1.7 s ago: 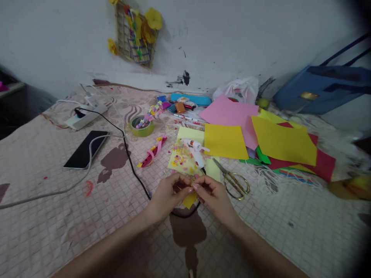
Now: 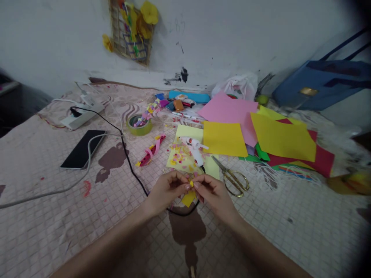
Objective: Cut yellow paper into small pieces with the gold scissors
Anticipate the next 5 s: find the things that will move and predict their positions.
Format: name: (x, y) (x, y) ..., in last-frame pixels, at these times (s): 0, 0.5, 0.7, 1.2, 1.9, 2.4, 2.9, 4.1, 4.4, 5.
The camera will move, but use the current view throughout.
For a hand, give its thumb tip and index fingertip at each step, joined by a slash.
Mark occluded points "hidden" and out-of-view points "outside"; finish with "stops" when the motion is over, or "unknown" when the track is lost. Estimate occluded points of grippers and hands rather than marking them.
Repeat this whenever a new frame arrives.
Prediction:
small folded yellow paper piece: (191, 184) (191, 185) (192, 184) (192, 185) (191, 185) (192, 185) (192, 184) (192, 193) stops
left hand: (194, 187)/(188, 186) (193, 186)/(188, 186) (192, 185)/(189, 186) (193, 186)/(189, 188) (193, 187)/(189, 189) (193, 186)/(189, 189) (194, 187)/(191, 190) (193, 192)/(193, 198) stops
right hand: (194, 183)/(192, 187) (193, 185)/(193, 188) (194, 183)/(193, 187) (193, 183)/(193, 188) (194, 185)/(193, 188) (194, 185)/(193, 189) (194, 185)/(193, 188) (195, 188)/(195, 193) stops

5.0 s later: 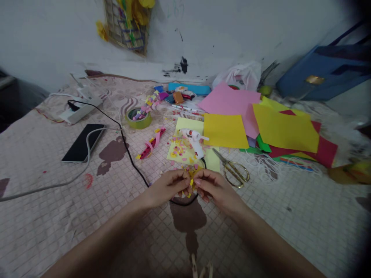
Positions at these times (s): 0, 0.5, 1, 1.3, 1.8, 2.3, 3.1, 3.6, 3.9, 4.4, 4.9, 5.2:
small folded yellow paper piece: (192, 182) (192, 183) (192, 183) (193, 178) (192, 179) (192, 179) (188, 176) (186, 176) (167, 166) (136, 148) (146, 149) (146, 150)
white hot glue gun with black cord: (195, 140) (195, 140) (195, 140) (195, 140) (195, 140) (195, 140) (195, 140) (195, 140) (195, 140) (197, 136) (183, 159) (182, 159)
left hand: (195, 182)/(191, 189) (193, 182)/(191, 189) (192, 182)/(191, 187) (193, 183)/(194, 181) (189, 179)/(191, 178) (188, 179)/(192, 179) (190, 180)/(187, 179) (187, 177)/(184, 180) (167, 169)/(165, 173) (135, 151)/(135, 154) (145, 151)/(146, 155) (146, 152)/(146, 155)
right hand: (194, 181)/(195, 185) (194, 182)/(195, 185) (194, 183)/(195, 185) (195, 180)/(196, 182) (193, 180)/(195, 184) (195, 178)/(196, 182) (194, 175)/(193, 181) (189, 177)/(191, 182) (202, 156)/(205, 151) (192, 143)/(195, 145) (181, 168)/(181, 169) (180, 170)/(180, 170)

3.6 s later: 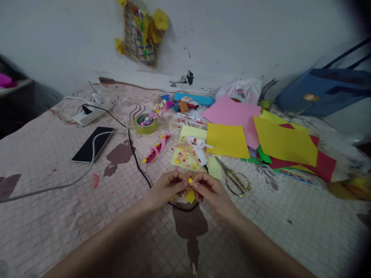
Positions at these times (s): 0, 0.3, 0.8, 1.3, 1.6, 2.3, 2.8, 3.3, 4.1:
small folded yellow paper piece: (191, 181) (173, 171) (144, 152) (154, 153) (154, 154) (154, 155) (154, 154) (153, 155) (147, 154)
white hot glue gun with black cord: (198, 148) (198, 148) (201, 143) (188, 165) stops
left hand: (192, 182)/(188, 185) (173, 173)/(171, 177) (143, 154)/(143, 157) (153, 155)/(153, 159) (153, 156)/(154, 159) (153, 156)/(153, 160) (154, 156)/(154, 160) (154, 156)/(154, 160) (147, 156)/(147, 160)
right hand: (193, 182)/(195, 187) (205, 163)/(208, 158) (196, 150)/(198, 152) (186, 173)/(186, 174) (184, 175)/(185, 175) (184, 175)/(185, 177) (183, 175)/(183, 176) (183, 175)/(185, 177) (185, 173)/(183, 172)

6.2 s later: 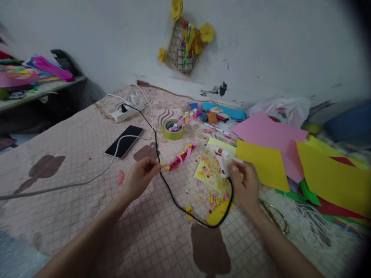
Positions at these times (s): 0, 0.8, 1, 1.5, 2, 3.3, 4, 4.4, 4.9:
small folded yellow paper piece: (161, 164) (167, 168) stops
left hand: (160, 167)/(159, 169) (164, 170)/(165, 173) (165, 169)/(166, 173) (166, 170)/(167, 173) (167, 170)/(167, 174) (166, 170)/(166, 173) (166, 171)/(168, 167) (163, 170)/(164, 164) (165, 171)/(167, 167)
right hand: (234, 169)/(232, 164) (179, 179)/(170, 167) stops

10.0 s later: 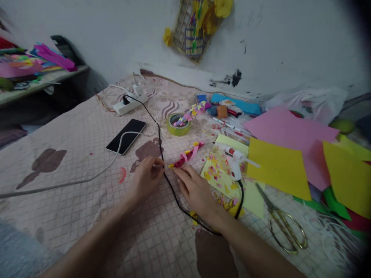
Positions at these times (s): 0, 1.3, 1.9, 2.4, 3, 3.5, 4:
yellow paper strip: (234, 212) (234, 212) (234, 212) (234, 212) (228, 218) (226, 207) (239, 207)
left hand: (162, 169)/(164, 166) (209, 208)/(208, 210) (214, 224)/(217, 225) (207, 212)/(212, 212) (222, 225)/(222, 224) (222, 215)/(213, 215) (198, 219)/(196, 214)
right hand: (181, 181)/(172, 171) (287, 214)/(283, 214) (306, 215)/(297, 210) (297, 217)/(290, 214) (288, 223)/(281, 220) (265, 228)/(258, 218) (268, 217)/(268, 218)

